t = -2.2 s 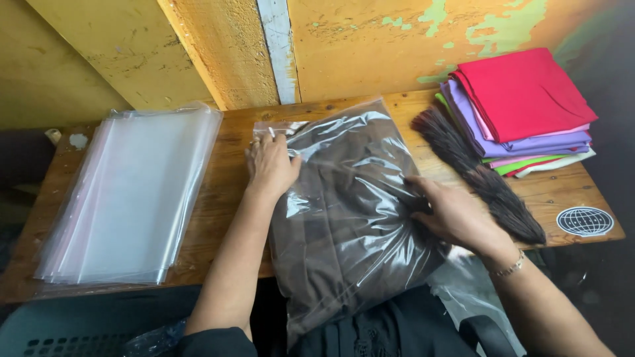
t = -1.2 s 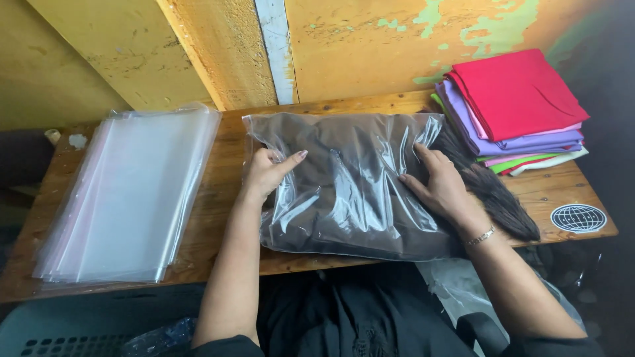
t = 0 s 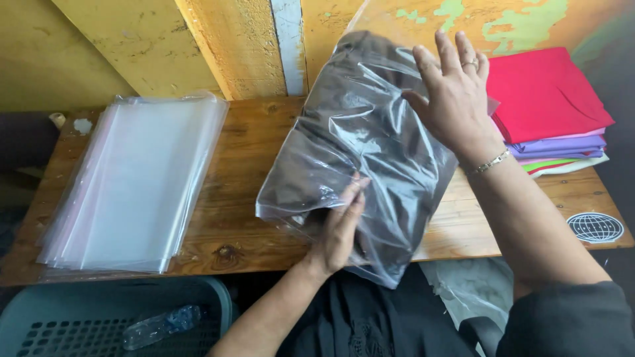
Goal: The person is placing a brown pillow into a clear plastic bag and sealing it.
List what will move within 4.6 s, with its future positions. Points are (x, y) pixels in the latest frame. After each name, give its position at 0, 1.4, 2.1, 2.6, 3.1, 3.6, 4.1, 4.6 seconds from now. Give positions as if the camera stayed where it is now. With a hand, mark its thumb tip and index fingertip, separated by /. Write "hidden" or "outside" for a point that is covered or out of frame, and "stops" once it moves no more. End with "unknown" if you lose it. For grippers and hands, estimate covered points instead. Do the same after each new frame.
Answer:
brown pillow: (367, 154) (423, 170) (412, 171) (422, 184) (425, 184) (424, 177) (415, 178) (405, 181)
clear plastic zip bag: (367, 159) (430, 180) (422, 180) (432, 193) (435, 198) (439, 200) (432, 197) (424, 199)
left hand: (360, 196)/(370, 179) (421, 215)/(412, 215) (441, 254)/(431, 257) (341, 165)/(301, 154) (356, 160)/(326, 142) (374, 181)/(339, 157) (382, 175)/(360, 148) (367, 165)/(370, 148)
right hand: (408, 97)/(417, 50) (399, 213)/(393, 191) (355, 203)/(346, 183) (353, 181)/(359, 177) (353, 224)/(350, 192) (352, 188)/(346, 162) (333, 188)/(339, 172) (338, 216)/(328, 182)

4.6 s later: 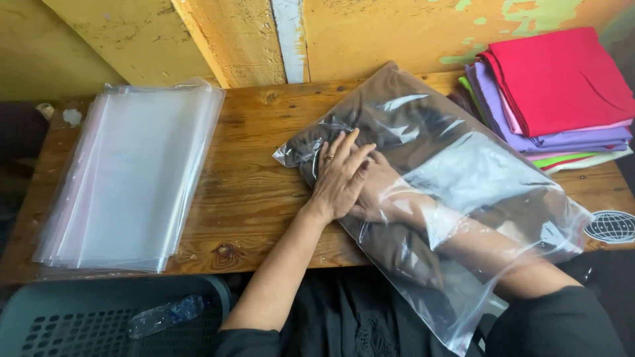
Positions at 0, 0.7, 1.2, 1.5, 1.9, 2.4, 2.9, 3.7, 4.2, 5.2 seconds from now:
brown pillow: (412, 178) (411, 192) (360, 186) (349, 175) (317, 173) (322, 173) (322, 174) (324, 182) stops
clear plastic zip bag: (432, 198) (421, 202) (380, 192) (369, 179) (337, 174) (342, 175) (335, 175) (341, 184) (340, 185) (332, 187)
left hand: (372, 163)/(376, 143) (393, 191)/(380, 161) (357, 198)/(317, 171) (371, 171)/(346, 132) (390, 188)/(379, 155) (362, 132)/(348, 99) (362, 136)/(346, 107) (384, 145)/(371, 103) (384, 152)/(379, 102) (389, 150)/(377, 118)
right hand: (341, 214)/(331, 178) (375, 197)/(365, 160) (440, 223)/(449, 177) (413, 207)/(416, 157) (380, 184)/(371, 159) (474, 123)/(413, 138) (415, 123)/(410, 132) (462, 104)/(436, 120) (443, 102)/(443, 98) (426, 249)/(426, 237)

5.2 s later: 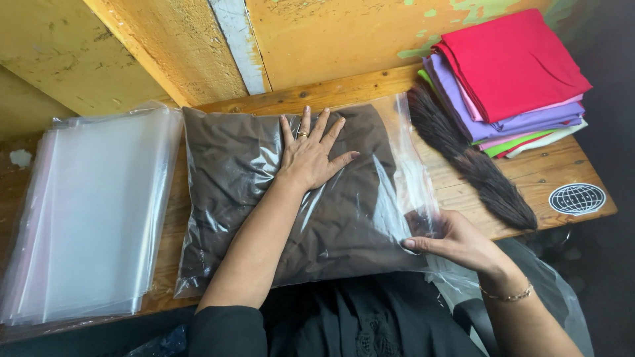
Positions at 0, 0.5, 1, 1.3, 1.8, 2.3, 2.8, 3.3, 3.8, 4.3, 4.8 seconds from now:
brown pillow: (293, 196) (294, 194) (296, 190) (297, 189) (298, 191) (299, 194) (328, 191) (329, 188) (329, 184) (322, 184) (327, 188)
clear plastic zip bag: (306, 196) (304, 194) (310, 190) (312, 189) (313, 191) (309, 194) (343, 190) (339, 185) (339, 181) (335, 182) (340, 185)
left hand: (357, 153)/(342, 121) (357, 145)/(341, 116) (358, 144)/(339, 109) (357, 142)/(339, 109) (355, 147)/(343, 116) (317, 105)/(313, 87) (315, 138)/(290, 114) (313, 150)/(292, 124) (315, 145)/(293, 123) (315, 148)/(294, 125) (310, 150)/(290, 127)
right hand: (405, 247)/(404, 234) (403, 242)/(389, 237) (443, 223)/(439, 226) (440, 235)/(437, 233) (346, 184)/(348, 140) (354, 171)/(358, 136) (343, 171)/(351, 137) (322, 178)/(329, 145) (321, 174)/(329, 140) (342, 171)/(351, 139) (353, 189)/(358, 152)

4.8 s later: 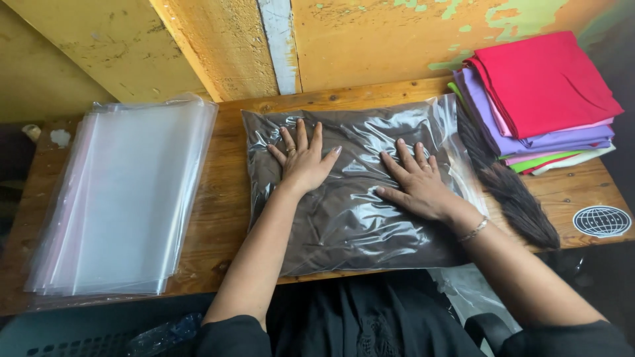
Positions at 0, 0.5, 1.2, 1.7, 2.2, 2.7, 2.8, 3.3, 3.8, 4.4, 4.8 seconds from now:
brown pillow: (349, 188) (354, 209) (354, 208) (354, 210) (355, 188) (357, 183) (358, 181) (356, 183) (349, 185) stops
clear plastic zip bag: (362, 186) (366, 207) (367, 205) (366, 208) (365, 186) (370, 183) (371, 181) (369, 183) (361, 186) stops
left hand: (336, 150)/(318, 127) (342, 139)/(323, 111) (349, 159)/(333, 130) (317, 149)/(300, 119) (334, 134)/(321, 108) (358, 194)/(338, 157) (358, 186)/(337, 152) (352, 195)/(336, 162) (362, 159)/(338, 130) (361, 158)/(339, 130) (360, 142)/(334, 117)
right hand: (376, 191)/(382, 156) (362, 137)/(374, 113) (362, 158)/(377, 128) (361, 150)/(384, 115) (359, 140)/(378, 105) (344, 221)/(355, 177) (344, 213)/(354, 171) (362, 223)/(366, 176) (379, 161)/(397, 129) stops

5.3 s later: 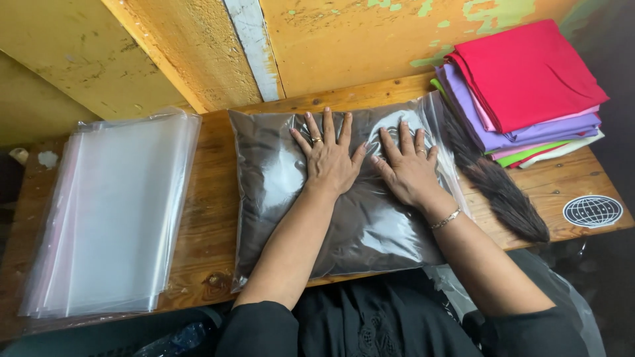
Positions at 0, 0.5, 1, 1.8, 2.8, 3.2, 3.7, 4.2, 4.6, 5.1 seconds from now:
brown pillow: (335, 190) (337, 190) (339, 192) (337, 190) (295, 199) stops
clear plastic zip bag: (347, 188) (350, 188) (351, 191) (349, 188) (305, 198) stops
left hand: (365, 144)/(348, 114) (358, 150)/(349, 118) (344, 134)/(336, 111) (339, 141)/(328, 117) (344, 142)/(337, 116) (347, 143)/(338, 119) (347, 144)/(337, 119) (348, 143)/(342, 115) (343, 144)/(338, 116) (339, 145)/(341, 118)
right hand: (372, 158)/(382, 131) (329, 154)/(345, 121) (355, 148)/(366, 122) (353, 145)/(365, 119) (352, 177)/(365, 145) (353, 174)/(365, 143) (358, 166)/(372, 141) (292, 172)/(301, 130) (334, 152)/(344, 128) (342, 154)/(350, 130)

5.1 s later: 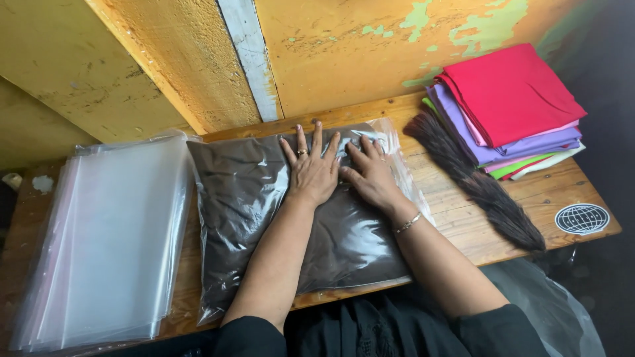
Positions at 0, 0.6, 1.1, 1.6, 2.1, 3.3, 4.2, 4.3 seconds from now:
brown pillow: (300, 213) (302, 212) (304, 207) (318, 211) (329, 208) (320, 215) (320, 208) (321, 209)
clear plastic zip bag: (310, 211) (312, 210) (314, 207) (330, 208) (340, 206) (331, 213) (330, 206) (331, 207)
dark feather duster: (474, 181) (474, 181) (474, 181) (474, 181) (474, 181) (397, 152) (325, 178) (298, 203)
left hand: (338, 160)/(339, 135) (339, 161)/(337, 138) (304, 164)/(285, 135) (318, 162)/(295, 140) (318, 167)/(294, 143) (280, 173)/(245, 128) (271, 163)/(251, 126) (268, 163)/(248, 126)
right hand: (342, 169)/(348, 145) (324, 167)/(339, 143) (324, 165)/(334, 140) (334, 188)/(344, 157) (311, 235)/(316, 193) (401, 203)/(402, 188) (345, 207)/(336, 189) (323, 232)/(314, 205)

